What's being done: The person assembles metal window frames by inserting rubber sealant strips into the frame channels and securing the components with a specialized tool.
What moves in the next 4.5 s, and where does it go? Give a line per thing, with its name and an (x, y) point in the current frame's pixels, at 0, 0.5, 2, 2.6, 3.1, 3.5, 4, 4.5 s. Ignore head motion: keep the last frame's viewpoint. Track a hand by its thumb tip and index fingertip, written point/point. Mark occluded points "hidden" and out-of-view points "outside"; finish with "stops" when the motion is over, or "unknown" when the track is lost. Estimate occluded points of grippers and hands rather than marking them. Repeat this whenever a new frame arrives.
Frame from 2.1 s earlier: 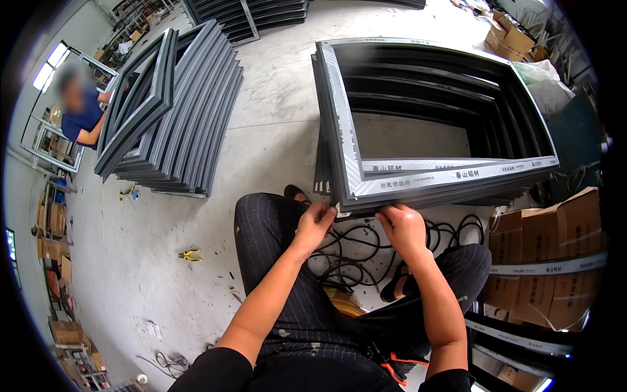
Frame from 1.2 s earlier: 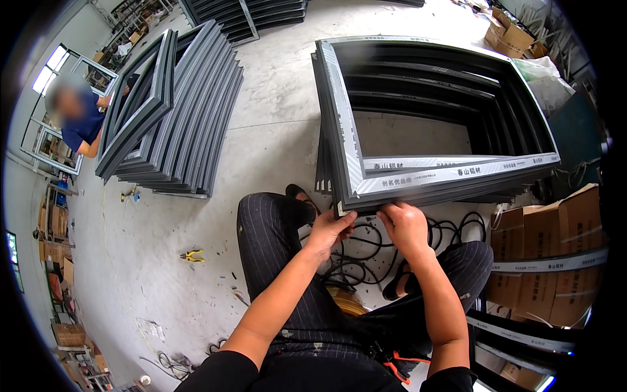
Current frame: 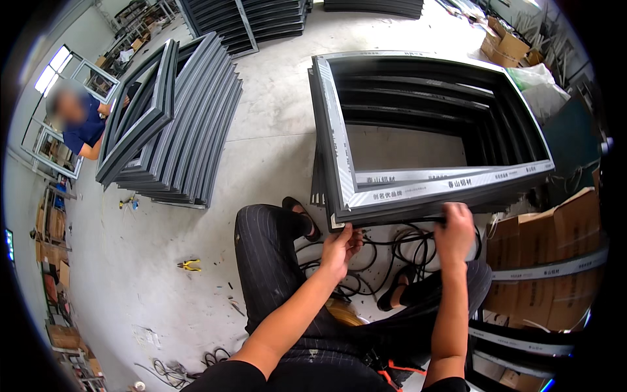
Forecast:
gray metal window frame with white tape: (427, 131) (423, 118) (357, 114) (363, 119) (380, 119) (382, 125) stops
black rubber sealing strip: (402, 221) (428, 211) (316, 183) (333, 173) (337, 193) (364, 173) (361, 181) (363, 197)
left hand: (350, 224)/(358, 231) (343, 227)/(346, 232) (250, 121)/(251, 128) (255, 125)/(258, 132) (251, 131)/(254, 138) (253, 133)/(253, 139) (259, 132)/(258, 143) (269, 135)/(267, 146)
right hand: (444, 220)/(449, 209) (480, 165)/(489, 177) (459, 293)/(459, 289) (469, 217)/(466, 224) (462, 245)/(451, 255) (482, 222)/(467, 225) (459, 228)/(459, 218) (456, 234)/(457, 230)

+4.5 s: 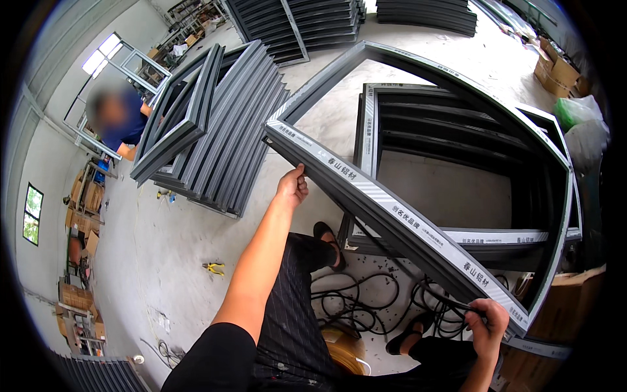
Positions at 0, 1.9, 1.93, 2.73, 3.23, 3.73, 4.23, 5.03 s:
gray metal window frame with white tape: (426, 172) (434, 166) (435, 166) (434, 169) (434, 169) (444, 172) (446, 168) (441, 186)
black rubber sealing strip: (387, 253) (414, 247) (414, 248) (410, 259) (405, 269) (430, 268) (451, 272) (387, 310)
left hand: (302, 163)/(300, 175) (319, 180)/(319, 188) (318, 179)/(318, 188) (325, 185)/(320, 191) (344, 198)/(334, 202) (357, 223)/(361, 212) (363, 241)/(372, 224) (350, 219)/(359, 205)
right hand: (473, 312)/(475, 308) (493, 294)/(483, 292) (492, 296)/(481, 294) (484, 298)/(468, 309) (473, 297)/(459, 302) (471, 312)/(479, 302) (505, 300)/(514, 289) (395, 362)/(402, 354)

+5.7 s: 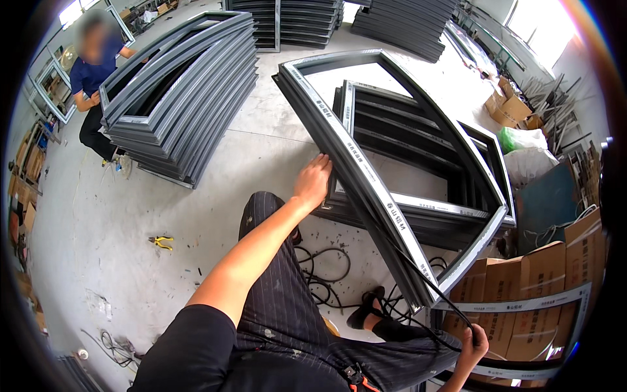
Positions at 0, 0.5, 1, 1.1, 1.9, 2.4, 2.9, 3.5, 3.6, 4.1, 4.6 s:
black rubber sealing strip: (407, 257) (408, 257) (404, 270) (404, 269) (394, 279) (403, 291) (405, 307) (408, 300) (407, 300) (409, 306) (410, 312)
left hand: (322, 174)/(330, 161) (327, 172)/(329, 161) (344, 181)/(340, 187) (340, 176)/(339, 184) (353, 204)/(325, 202) (370, 231)/(366, 240) (396, 276)/(390, 286) (381, 255)/(378, 262) (370, 234)/(368, 243) (397, 279)/(391, 281) (402, 302)/(398, 304)
right hand: (469, 330)/(471, 328) (457, 324)/(461, 321) (457, 322)/(460, 319) (457, 321)/(460, 318) (449, 315)/(451, 314) (430, 327)/(433, 322) (421, 326)/(420, 324) (421, 327)/(427, 323) (420, 326)/(426, 322) (417, 328)/(424, 324) (413, 327)/(420, 323)

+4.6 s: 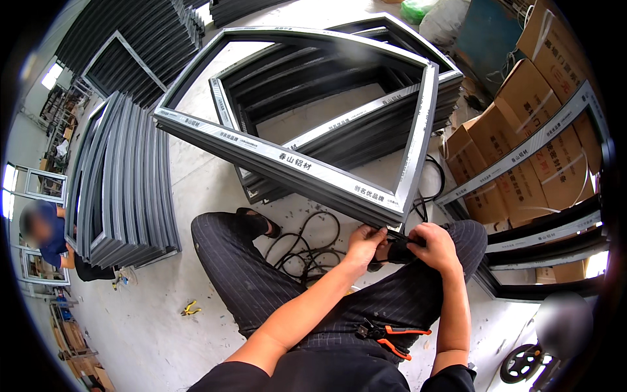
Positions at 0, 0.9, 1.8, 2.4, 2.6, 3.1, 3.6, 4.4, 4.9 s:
gray metal window frame with white tape: (306, 112) (306, 108) (334, 92) stops
black rubber sealing strip: (397, 235) (377, 220) (313, 239) (308, 238) (311, 241) (314, 244) (318, 241) (332, 237) (329, 235)
orange-handled cutting pliers: (386, 335) (386, 335) (386, 335) (386, 335) (386, 335) (372, 317) (350, 287) (333, 245) (331, 241)
left hand: (384, 229)/(384, 232) (321, 143)/(320, 158) (279, 234)/(302, 236) (291, 247)/(290, 249) (292, 248)/(290, 248) (294, 244)/(300, 248) (296, 243)/(301, 247) (302, 242)/(308, 246) (300, 243)/(300, 243)
right hand: (412, 247)/(416, 239) (380, 169)/(398, 171) (317, 170)/(331, 182) (323, 200)/(319, 184) (348, 294)/(351, 286) (360, 319)/(363, 299) (344, 288)/(337, 269) (329, 258)/(332, 239) (327, 255)/(328, 239)

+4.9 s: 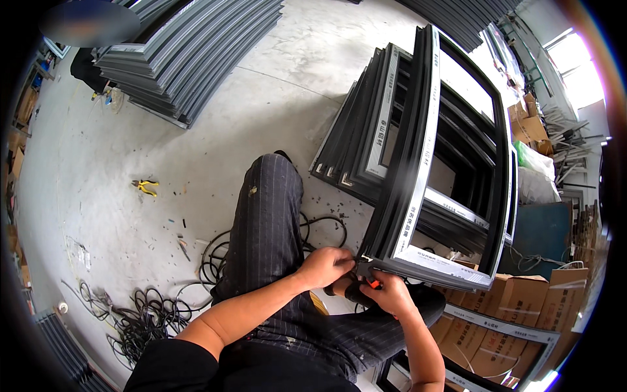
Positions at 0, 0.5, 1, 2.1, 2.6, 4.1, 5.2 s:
gray metal window frame with white tape: (449, 163) (449, 163) (449, 163) (449, 163) (449, 163) (446, 166) (410, 139)
black rubber sealing strip: (355, 262) (350, 260) (337, 246) (335, 256) (356, 251) (409, 270) (346, 216)
orange-handled cutting pliers: (371, 280) (368, 278) (374, 285) (348, 356) stops
left hand: (353, 264)/(350, 261) (350, 263)/(349, 262) (343, 256)/(342, 260) (360, 240)/(357, 244) (354, 247)/(351, 253) (363, 257)/(359, 261) (292, 97)/(290, 103)
right hand: (363, 289)/(368, 275) (363, 285)/(368, 277) (380, 296)/(386, 294) (329, 283)/(329, 277) (378, 272)/(382, 269) (467, 281)/(472, 278) (404, 317)/(417, 303)

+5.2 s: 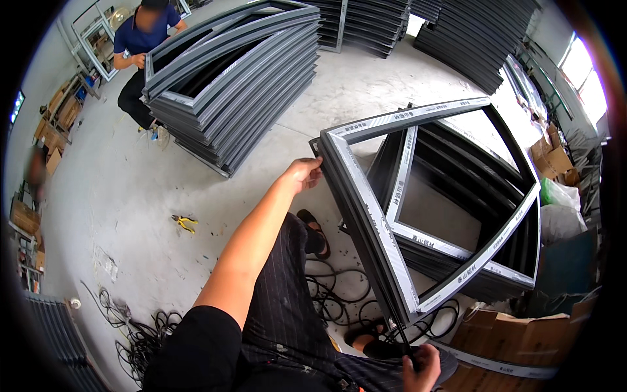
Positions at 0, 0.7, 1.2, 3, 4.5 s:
black rubber sealing strip: (364, 267) (372, 294) (387, 332) (383, 305) (372, 281)
left hand: (321, 158)/(320, 164) (360, 255)/(354, 264) (385, 313)/(379, 321) (374, 273)/(371, 282) (353, 226)/(353, 239)
right hand: (409, 359)/(422, 346) (398, 349)/(405, 345) (390, 347)/(395, 344) (411, 325)/(405, 329) (451, 258)/(456, 268)

